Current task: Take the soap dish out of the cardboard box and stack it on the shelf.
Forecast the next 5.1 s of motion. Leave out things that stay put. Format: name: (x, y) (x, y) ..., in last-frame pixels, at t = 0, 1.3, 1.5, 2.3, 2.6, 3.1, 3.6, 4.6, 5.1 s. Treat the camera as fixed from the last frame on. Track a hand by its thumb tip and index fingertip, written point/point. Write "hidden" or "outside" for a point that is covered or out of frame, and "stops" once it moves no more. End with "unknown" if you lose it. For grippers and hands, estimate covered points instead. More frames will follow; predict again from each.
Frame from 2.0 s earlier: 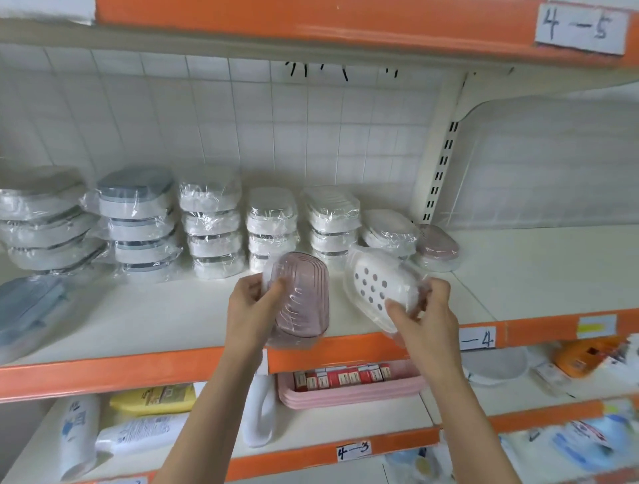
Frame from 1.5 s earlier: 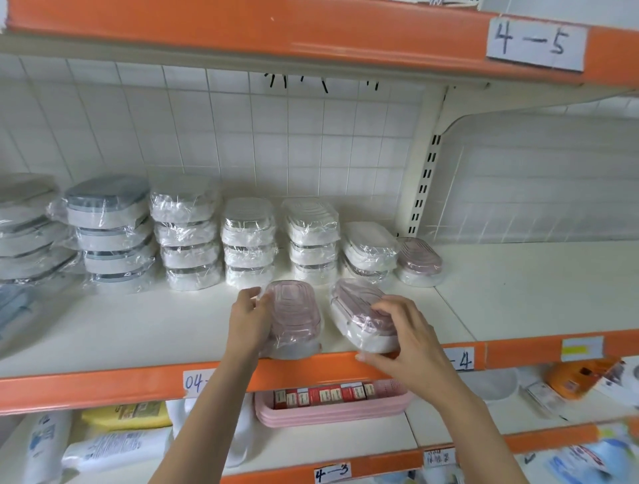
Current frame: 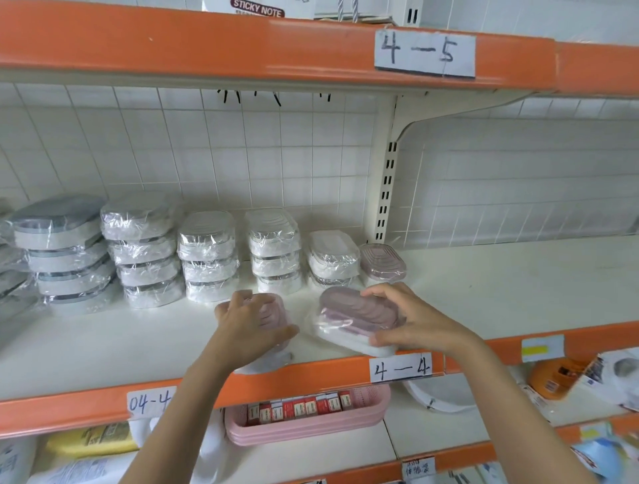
pink-lidded soap dish: (264, 329) (387, 259) stops
pink-lidded soap dish: (355, 319) (372, 320) (384, 319) (388, 231) (380, 231) (388, 232) stops
left hand: (304, 328)/(282, 295) (339, 311)/(344, 300) (327, 310)/(337, 298) (317, 315)/(311, 301) (315, 315)/(308, 302) (304, 312)/(305, 304) (141, 472)/(155, 455) unknown
right hand: (368, 340)/(358, 294) (362, 332)/(366, 298) (384, 329)/(376, 300) (380, 233)/(399, 219) (373, 243)/(390, 215) (407, 305)/(403, 299) (314, 367)/(310, 370) unknown

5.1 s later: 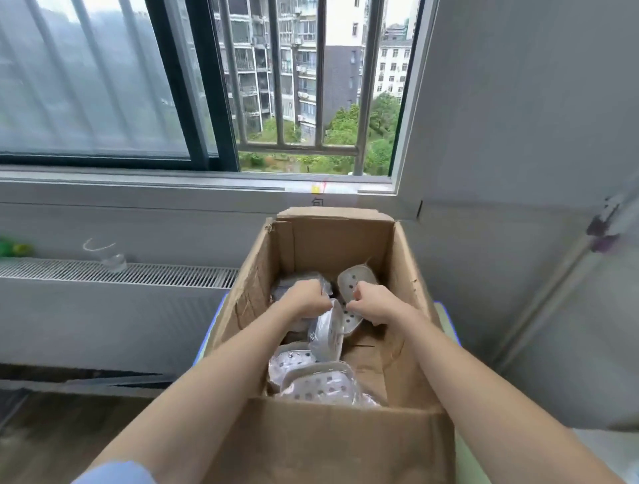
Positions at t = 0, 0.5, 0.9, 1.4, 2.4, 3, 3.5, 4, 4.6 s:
blue-lidded soap dish: (327, 331) (335, 326) (324, 324) (299, 288) hidden hidden hidden hidden hidden
white soap dish: (319, 385) (322, 400) (311, 403) (390, 363) hidden hidden hidden hidden hidden
left hand: (329, 300)/(319, 305) (330, 334)/(318, 330) (327, 306)/(310, 306) (288, 285)/(264, 269) unknown
right hand: (349, 303)/(355, 302) (331, 400)/(342, 388) (322, 411)/(335, 403) (402, 350)/(434, 338) unknown

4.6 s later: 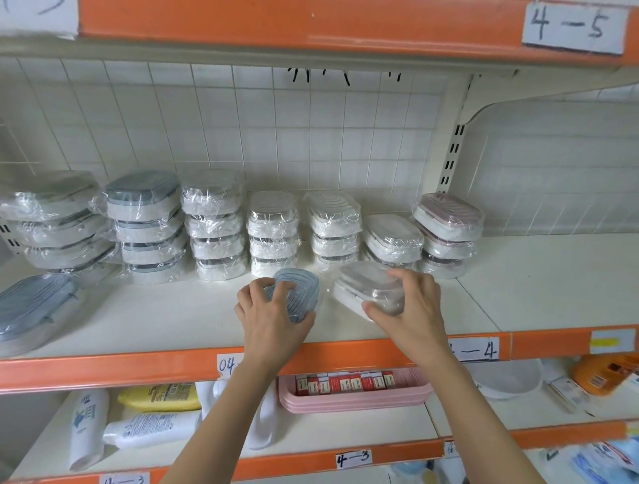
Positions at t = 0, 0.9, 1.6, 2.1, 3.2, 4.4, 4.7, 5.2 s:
blue-lidded soap dish: (293, 295) (302, 296) (291, 300) (116, 309) outside outside stops
white soap dish: (368, 290) (387, 217) (390, 211) stops
left hand: (310, 310)/(292, 285) (321, 318)/(281, 272) (303, 316)/(259, 282) (132, 317)/(60, 293) outside outside unknown
right hand: (366, 305)/(386, 267) (383, 226)/(404, 204) (322, 308)/(312, 278) (171, 327)/(172, 283) (56, 278)/(76, 245) (28, 403)/(18, 398) outside unknown

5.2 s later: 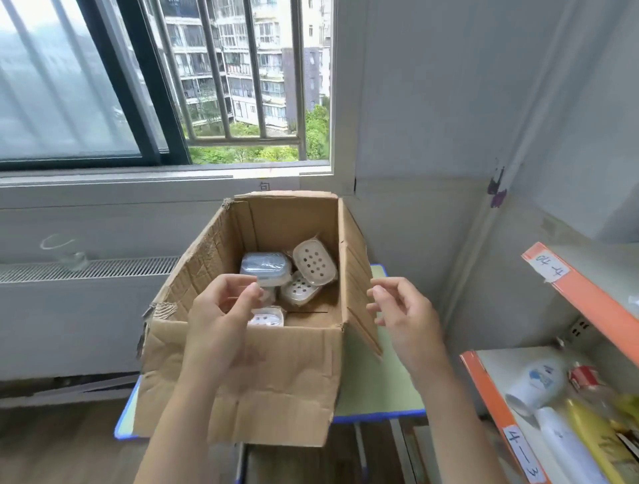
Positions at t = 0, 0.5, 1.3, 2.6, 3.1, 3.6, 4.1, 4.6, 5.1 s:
pink-lidded soap dish: hidden (252, 337) (265, 346) (486, 351) outside outside outside outside hidden
pink-lidded soap dish: hidden (292, 336) (295, 326) outside hidden hidden hidden hidden hidden
left hand: (256, 287)/(260, 283) (265, 275)/(257, 274) (264, 349)/(263, 345) (463, 329)/(445, 307) outside outside outside unknown
right hand: (378, 288)/(367, 286) (268, 267)/(274, 268) (298, 321)/(312, 324) outside unknown

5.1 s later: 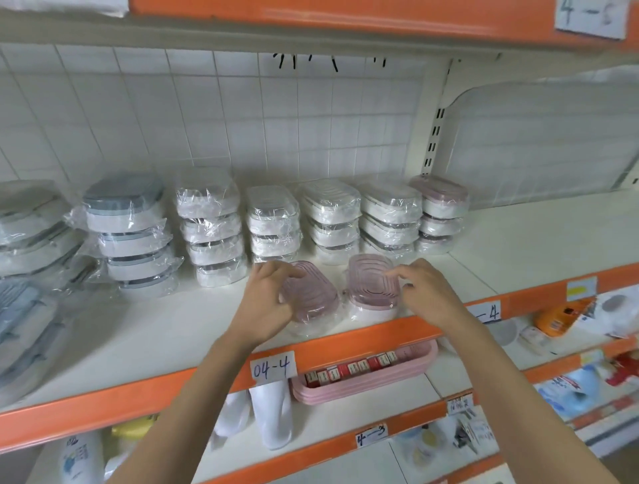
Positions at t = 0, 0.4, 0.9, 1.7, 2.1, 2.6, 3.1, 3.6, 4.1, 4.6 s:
pink-lidded soap dish: (309, 295) (311, 297) (355, 299) (400, 204) (412, 199) (416, 199) (465, 198) (481, 265) (476, 262) (508, 261)
pink-lidded soap dish: (372, 286) (380, 285) (418, 282) (480, 182) (450, 175) (450, 175) (456, 174) stops
left hand: (296, 300)/(306, 276) (310, 317)/(302, 271) (369, 313)/(314, 283) (424, 207)/(350, 193) (429, 204)/(364, 189) (433, 201)/(375, 185) (477, 203)/(424, 177) (461, 263)/(442, 241) (424, 279)/(415, 268) (395, 327)/(388, 315)
right hand: (408, 284)/(384, 272) (404, 293)/(374, 260) (430, 302)/(410, 269) (480, 193)/(493, 163) (442, 181)/(463, 162) (443, 188)/(467, 160) (486, 208)/(488, 175) (486, 275)/(480, 239) (462, 262)/(483, 249) (491, 292)/(481, 287)

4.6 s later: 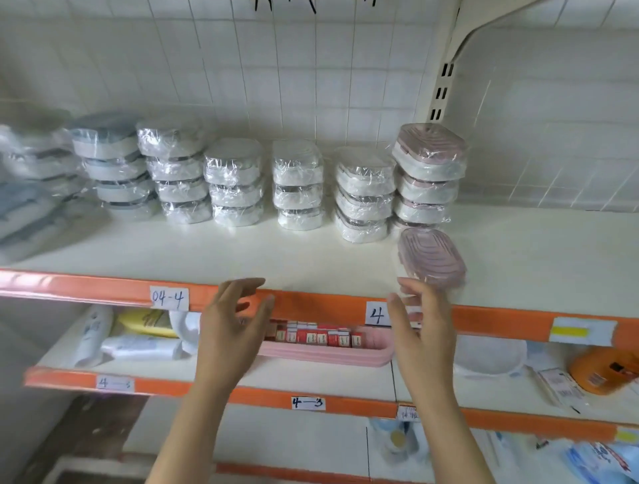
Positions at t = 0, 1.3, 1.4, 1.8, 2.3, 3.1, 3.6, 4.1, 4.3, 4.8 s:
blue-lidded soap dish: hidden hidden hidden hidden outside hidden outside outside (51, 441) (222, 350)
pink-lidded soap dish: hidden outside outside outside outside hidden outside (88, 433) (208, 383) (355, 333)

